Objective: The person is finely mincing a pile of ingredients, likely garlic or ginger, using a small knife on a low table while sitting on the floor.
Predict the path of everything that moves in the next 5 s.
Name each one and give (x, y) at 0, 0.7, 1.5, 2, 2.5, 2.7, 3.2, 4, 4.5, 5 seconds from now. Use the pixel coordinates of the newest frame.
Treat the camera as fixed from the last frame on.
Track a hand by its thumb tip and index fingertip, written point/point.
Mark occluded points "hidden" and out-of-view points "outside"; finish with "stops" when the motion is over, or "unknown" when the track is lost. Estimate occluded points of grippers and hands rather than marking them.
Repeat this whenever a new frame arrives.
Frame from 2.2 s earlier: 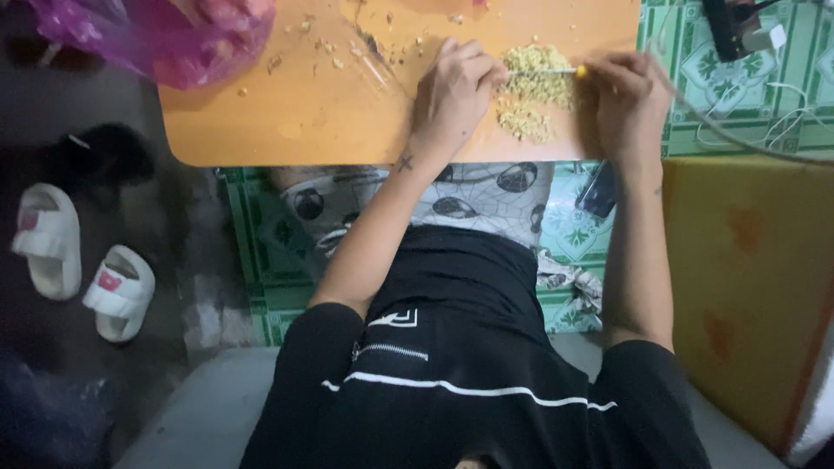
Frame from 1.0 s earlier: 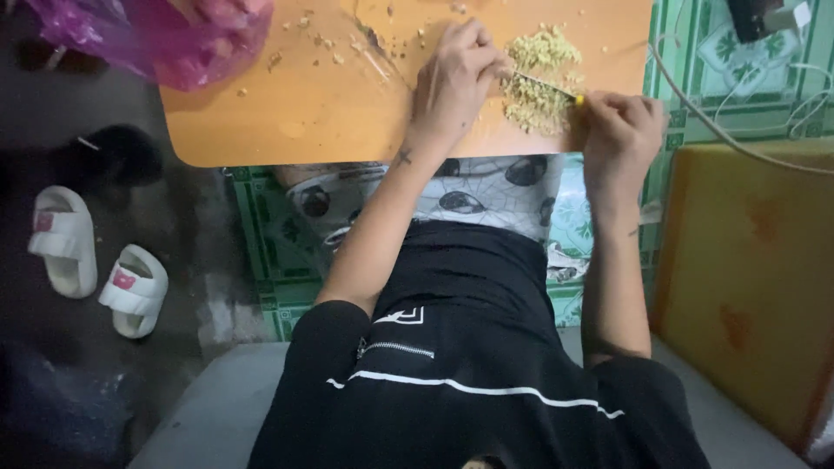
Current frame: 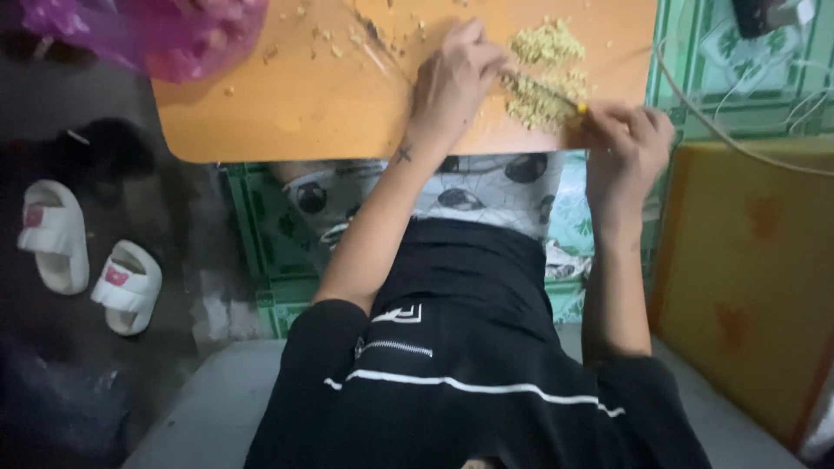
small knife with yellow handle: (573, 106) (573, 119) (575, 97) (578, 81) (584, 66) (580, 60) (575, 42) (557, 40) (556, 22) outside
left hand: (506, 59)/(505, 61) (509, 85)/(504, 92) (495, 98)/(495, 96) (498, 93)/(494, 95) (499, 93)/(496, 97) (498, 94)/(498, 98) (498, 91)/(497, 96) (497, 97)/(493, 103) (501, 101)/(500, 106) (493, 75)/(496, 70)
right hand: (591, 113)/(591, 104) (590, 126)/(589, 120) (595, 105)/(589, 99) (600, 86)/(595, 80) (608, 55)/(602, 60) (595, 59)/(592, 48) (592, 33)/(585, 29) (581, 11)/(573, 10) (578, 4)/(565, 1) outside

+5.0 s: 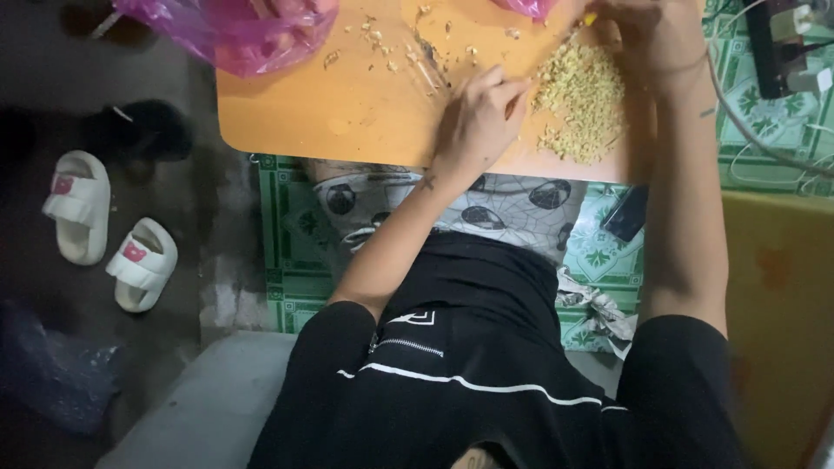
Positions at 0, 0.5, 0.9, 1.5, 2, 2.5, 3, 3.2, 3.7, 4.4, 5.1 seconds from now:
small knife with yellow handle: (584, 25) (606, 50) (604, 43) (598, 56) (609, 66) (599, 71) (600, 68) (600, 68) (597, 60) (601, 51) (619, 8)
left hand: (525, 90)/(528, 85) (529, 100)/(533, 96) (518, 98)/(522, 96) (523, 96)/(525, 94) (515, 95)/(517, 92) (543, 126)/(541, 70) (540, 127)/(532, 65) (539, 127)/(530, 66) (538, 130)/(528, 70) (539, 118)/(531, 58) (533, 85)/(526, 26)
right hand: (606, 21)/(594, 9) (622, 33)/(614, 30) (622, 31)/(610, 34) (615, 53)/(607, 40) (629, 60)/(617, 57) (620, 64)/(613, 61) (626, 63)/(619, 59) (623, 60)/(618, 58) (625, 57)/(618, 53) (630, 45)/(618, 47) (646, 7)/outside

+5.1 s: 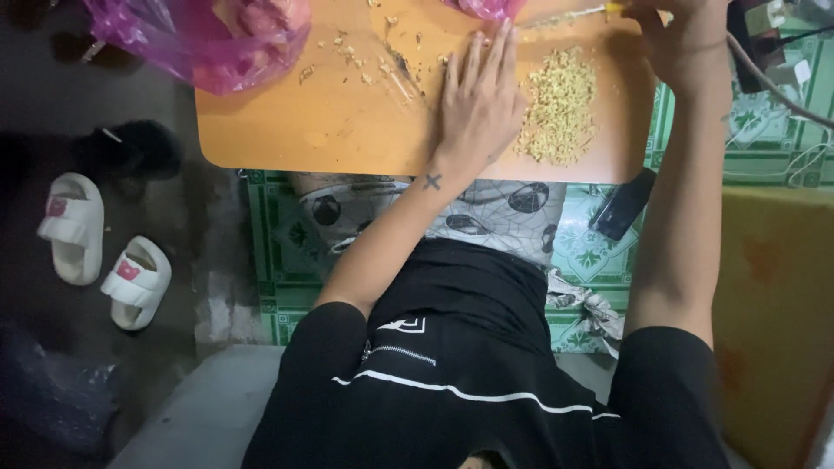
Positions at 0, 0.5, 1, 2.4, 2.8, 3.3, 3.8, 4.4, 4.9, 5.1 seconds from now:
small knife with yellow handle: (603, 9) (614, 40) (648, 3) (630, 74) (603, 89) (580, 92) (580, 87) (591, 82) stops
left hand: (522, 88)/(512, 30) (524, 110)/(523, 62) (518, 99)/(511, 48) (517, 93)/(511, 39) (511, 108)/(527, 44) (500, 131)/(505, 66) (503, 132)/(507, 64) stops
right hand: (630, 7)/outside (638, 39)/(627, 25) (673, 10)/outside (658, 91)/(652, 90) (626, 100)/(618, 82) (601, 100)/(596, 86) (602, 82)/(599, 77) (608, 76)/(603, 74) (611, 78)/(605, 72) (606, 87)/(602, 75)

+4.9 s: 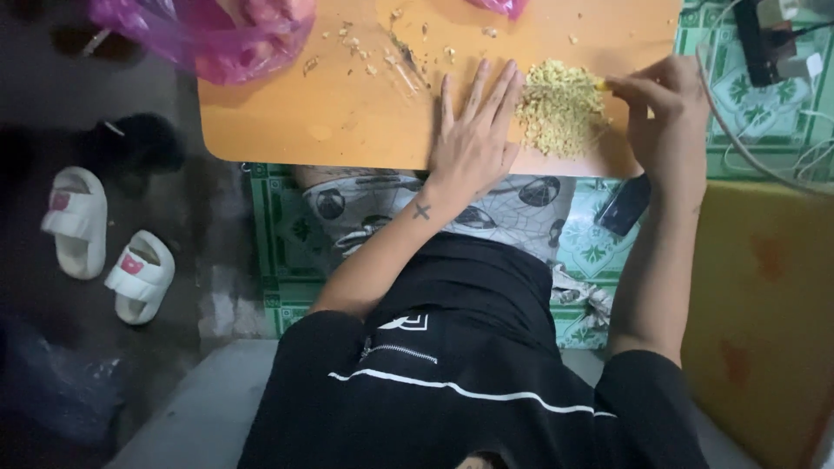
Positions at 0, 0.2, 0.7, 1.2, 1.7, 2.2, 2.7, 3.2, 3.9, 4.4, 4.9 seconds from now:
small knife with yellow handle: (596, 85) (595, 88) (597, 77) (600, 75) (598, 69) (599, 61) (594, 59) (588, 37) (582, 28) (580, 25) (585, 57)
left hand: (509, 137)/(517, 71) (510, 137)/(516, 71) (515, 132)/(522, 64) (518, 133)/(520, 63) (524, 132)/(521, 60) (525, 131)/(526, 57) (523, 127)/(521, 54) (524, 125)/(514, 56) stops
right hand: (615, 85)/(610, 79) (611, 93)/(607, 82) (617, 76)/(615, 70) (617, 74)/(616, 70) (621, 66)/(617, 66) (624, 58)/(618, 56) (614, 60)/(612, 55) (620, 30)/(604, 23) (605, 23)/(597, 13) (605, 27)/(595, 12) (596, 59)/(604, 47)

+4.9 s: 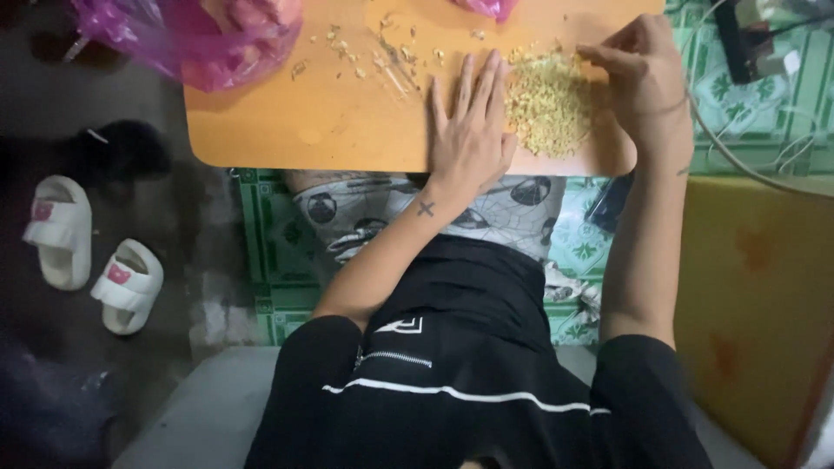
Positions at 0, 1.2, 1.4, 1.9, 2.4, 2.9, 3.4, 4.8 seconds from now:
small knife with yellow handle: (573, 56) (565, 103) (564, 101) (565, 136) (551, 151) (567, 142) (559, 142) (555, 139)
left hand: (509, 128)/(501, 60) (507, 128)/(502, 62) (508, 127)/(503, 61) (512, 130)/(519, 71) (511, 128)/(526, 80) (509, 124)/(532, 75) (511, 122)/(532, 72) (503, 109)/(534, 62)
right hand: (584, 57)/(591, 45) (577, 121)/(574, 112) (573, 117)/(581, 120) (582, 157)/(584, 125) (565, 202)/(561, 148) (587, 182)/(579, 137) (578, 186)/(573, 139) (559, 179)/(564, 138)

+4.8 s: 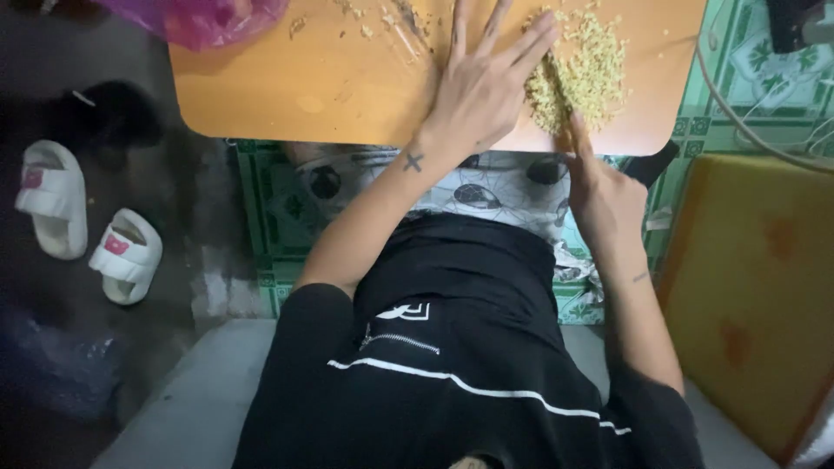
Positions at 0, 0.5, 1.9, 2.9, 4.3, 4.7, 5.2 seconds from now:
small knife with yellow handle: (571, 111) (553, 121) (604, 110) (638, 140) (627, 139) (625, 137) (621, 147)
left hand: (516, 76)/(554, 23) (505, 86)/(536, 30) (517, 89)/(547, 33) (517, 99)/(580, 40) (511, 90)/(581, 28) (522, 124)/(586, 82) (539, 107)/(577, 28)
right hand: (572, 155)/(582, 110) (557, 165)/(567, 120) (632, 152)/(635, 120) (667, 179)/(667, 150) (656, 176)/(659, 150) (658, 158)/(659, 142) (631, 178)/(633, 149)

